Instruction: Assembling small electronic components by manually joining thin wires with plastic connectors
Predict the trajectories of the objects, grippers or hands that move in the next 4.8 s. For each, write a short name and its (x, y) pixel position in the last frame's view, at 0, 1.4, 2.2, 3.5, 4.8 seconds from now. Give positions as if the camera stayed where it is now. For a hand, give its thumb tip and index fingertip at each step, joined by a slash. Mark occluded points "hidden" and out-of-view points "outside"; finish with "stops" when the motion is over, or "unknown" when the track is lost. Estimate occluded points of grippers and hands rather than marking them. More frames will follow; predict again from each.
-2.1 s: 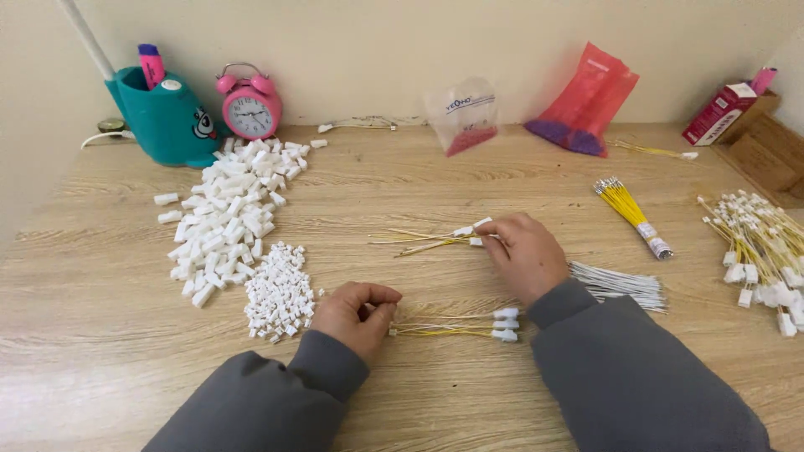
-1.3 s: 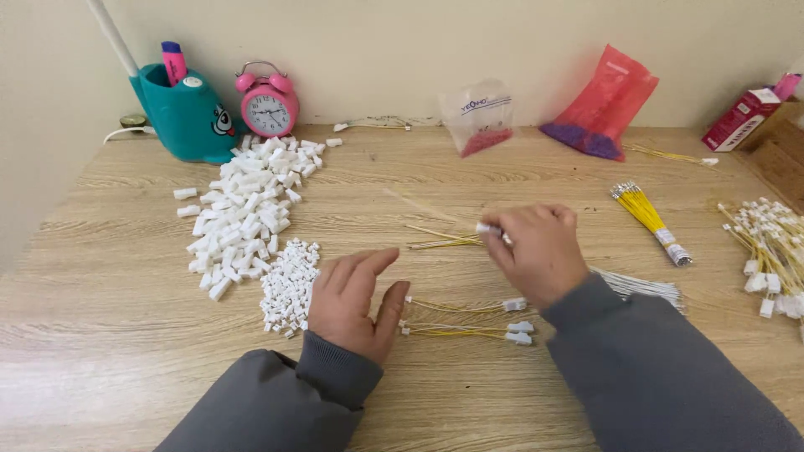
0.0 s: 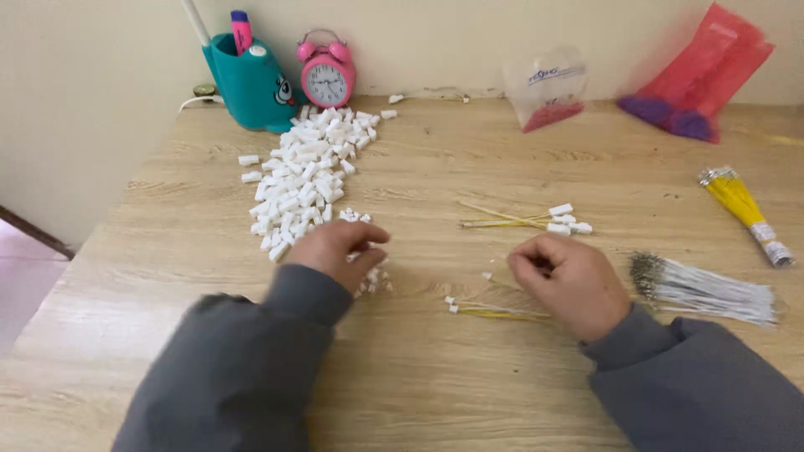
yellow and white wire pair with white plug: (506, 281) (522, 292) (525, 292) (511, 291) (524, 289)
left hand: (382, 257)/(386, 242) (461, 282)/(464, 274) (466, 289)/(468, 283) (468, 286)/(467, 284) (451, 279)/(452, 269)
right hand: (512, 261)/(513, 258) (501, 280)/(497, 287) (501, 284)/(507, 297) (490, 284)/(488, 296) (498, 288)/(487, 283)

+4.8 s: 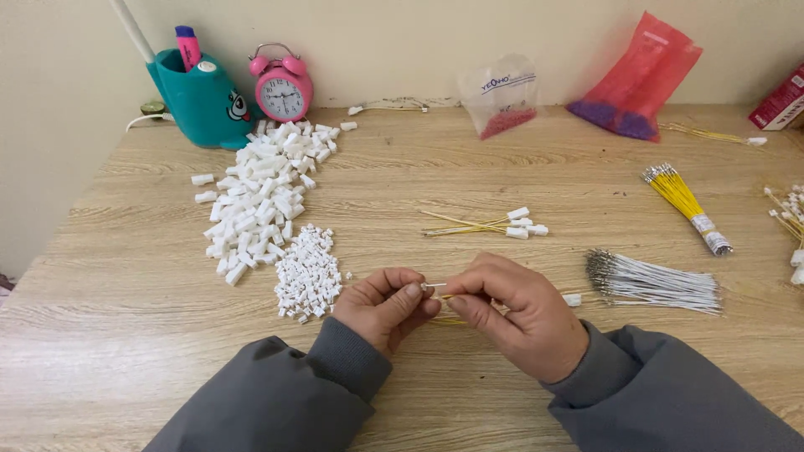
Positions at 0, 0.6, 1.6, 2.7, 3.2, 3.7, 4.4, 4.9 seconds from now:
yellow and white wire pair with white plug: hidden hidden (475, 224) (475, 225) (473, 224) (437, 265) (443, 262) (432, 299)
left hand: (415, 292)/(416, 282) (420, 295)/(418, 277) (423, 300)/(420, 281) (427, 312)/(435, 296) (420, 290)/(418, 260) (400, 276)/(399, 275) (387, 277)/(390, 277) (431, 299)/(427, 300)
right hand: (455, 301)/(445, 297) (450, 299)/(450, 295) (452, 296)/(452, 296) (514, 240)/(510, 227) (504, 238)/(508, 228) (475, 261)/(473, 251) (494, 254)/(497, 245) (440, 300)/(429, 291)

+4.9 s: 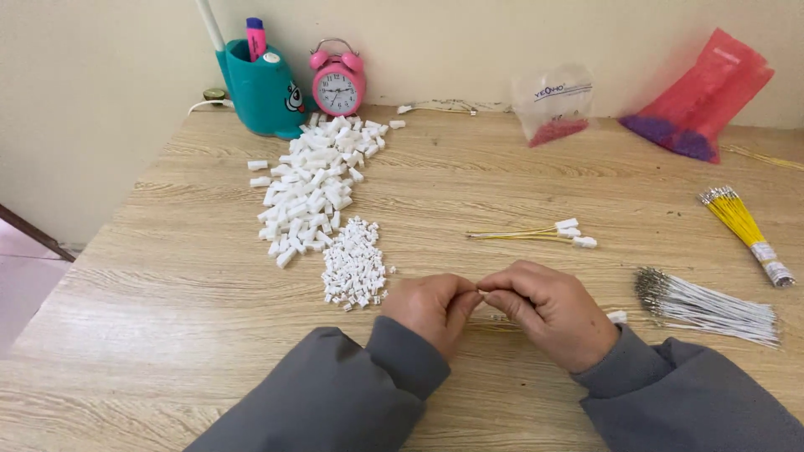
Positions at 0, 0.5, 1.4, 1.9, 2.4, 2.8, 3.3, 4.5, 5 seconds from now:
yellow and white wire pair with white plug: (485, 294) (524, 278) (539, 297) (536, 299) (532, 298) (526, 302) (522, 300) (525, 300) (525, 309)
small white connector: hidden hidden (464, 278) (469, 283) (472, 287) stops
left hand: (480, 295)/(474, 296) (395, 261)/(389, 249) (455, 275)/(461, 266) (459, 281)/(466, 274) (463, 287)/(469, 277) (466, 289)/(470, 283) stops
right hand: (490, 296)/(479, 287) (505, 276)/(500, 271) (503, 288)/(501, 292) (500, 288)/(499, 292) (502, 289)/(502, 294) (499, 292)/(497, 299) (496, 293)/(492, 292) (503, 291)/(507, 297) (498, 293)/(502, 298)

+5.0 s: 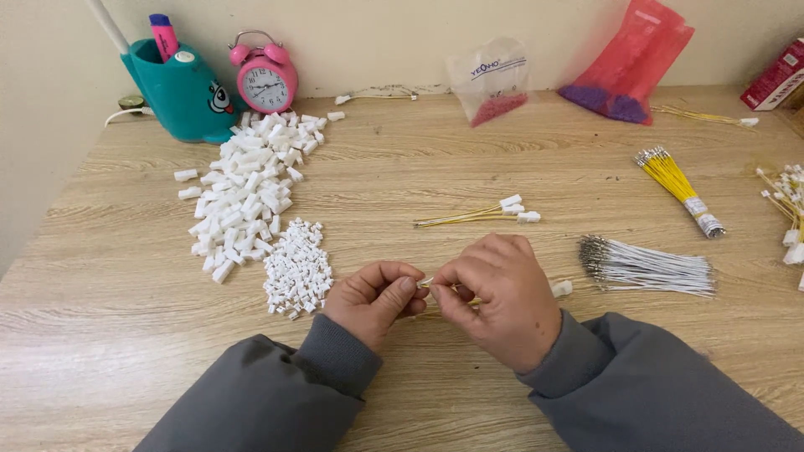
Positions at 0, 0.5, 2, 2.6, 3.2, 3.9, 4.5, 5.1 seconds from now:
yellow and white wire pair with white plug: (467, 220) (467, 220) (435, 256) (432, 283) (486, 263) (481, 277) (477, 286) (478, 287)
left hand: (411, 283)/(415, 278) (409, 283)/(415, 281) (392, 271)/(396, 274) (418, 286)/(414, 271) (337, 301)/(335, 293) (402, 273)/(412, 263) (410, 283)/(417, 273) (410, 280)/(422, 272)
right hand: (436, 286)/(440, 290) (496, 221)/(491, 211) (482, 249)/(476, 251) (436, 280)/(432, 278) (463, 252)/(462, 251) (452, 275)/(448, 272) (441, 281)/(444, 289) (444, 281)/(446, 287)

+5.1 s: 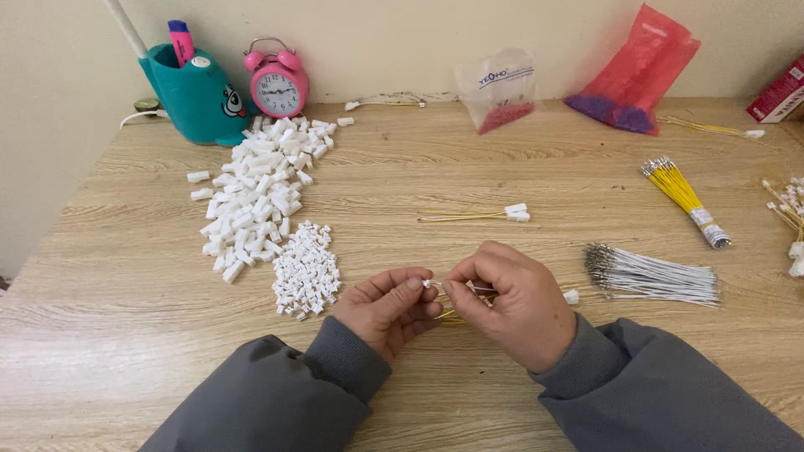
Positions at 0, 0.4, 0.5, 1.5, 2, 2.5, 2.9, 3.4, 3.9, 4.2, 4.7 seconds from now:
yellow and white wire pair with white plug: (482, 290) (482, 290) (482, 290) (485, 294) (481, 292) (479, 297) (476, 292) (477, 293) (483, 298) (448, 300) (448, 300)
yellow and white wire pair with white plug: hidden hidden hidden hidden hidden hidden hidden hidden (473, 218) (473, 218) (457, 234)
left hand: (416, 282)/(428, 276) (415, 282)/(428, 276) (417, 282)/(428, 277) (421, 289)/(430, 282) (420, 290)/(427, 283) (405, 279)/(403, 266) (411, 284)/(407, 269) (414, 289)/(409, 271) (418, 292)/(414, 275) (411, 289)/(420, 279) (440, 323)/(439, 295)
right hand: (449, 284)/(451, 290) (450, 282)/(451, 289) (450, 282)/(451, 291) (449, 286)/(450, 294) (442, 288)/(440, 295) (440, 295)/(439, 292) (446, 289)/(450, 291) (449, 288)/(450, 291) (442, 292)/(445, 290) (526, 215)/(511, 196) (498, 237)/(498, 217)

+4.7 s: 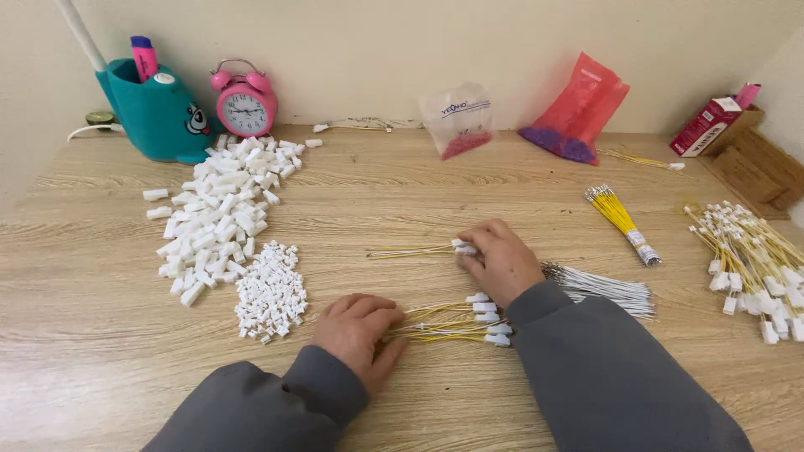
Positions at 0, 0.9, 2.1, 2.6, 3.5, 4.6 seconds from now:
yellow and white wire pair with white plug: (421, 254) (396, 269) (437, 288) (439, 294) (440, 296) (438, 303)
left hand: (405, 341)/(404, 313) (375, 296)/(368, 264) (287, 276)/(289, 264) (317, 308)/(311, 304) (334, 295)/(327, 291) (387, 313)/(390, 313)
right hand: (459, 257)/(459, 237) (436, 284)/(426, 275) (422, 283)/(416, 286) (422, 284)/(417, 289) (418, 293)/(415, 293) (409, 301)/(411, 303)

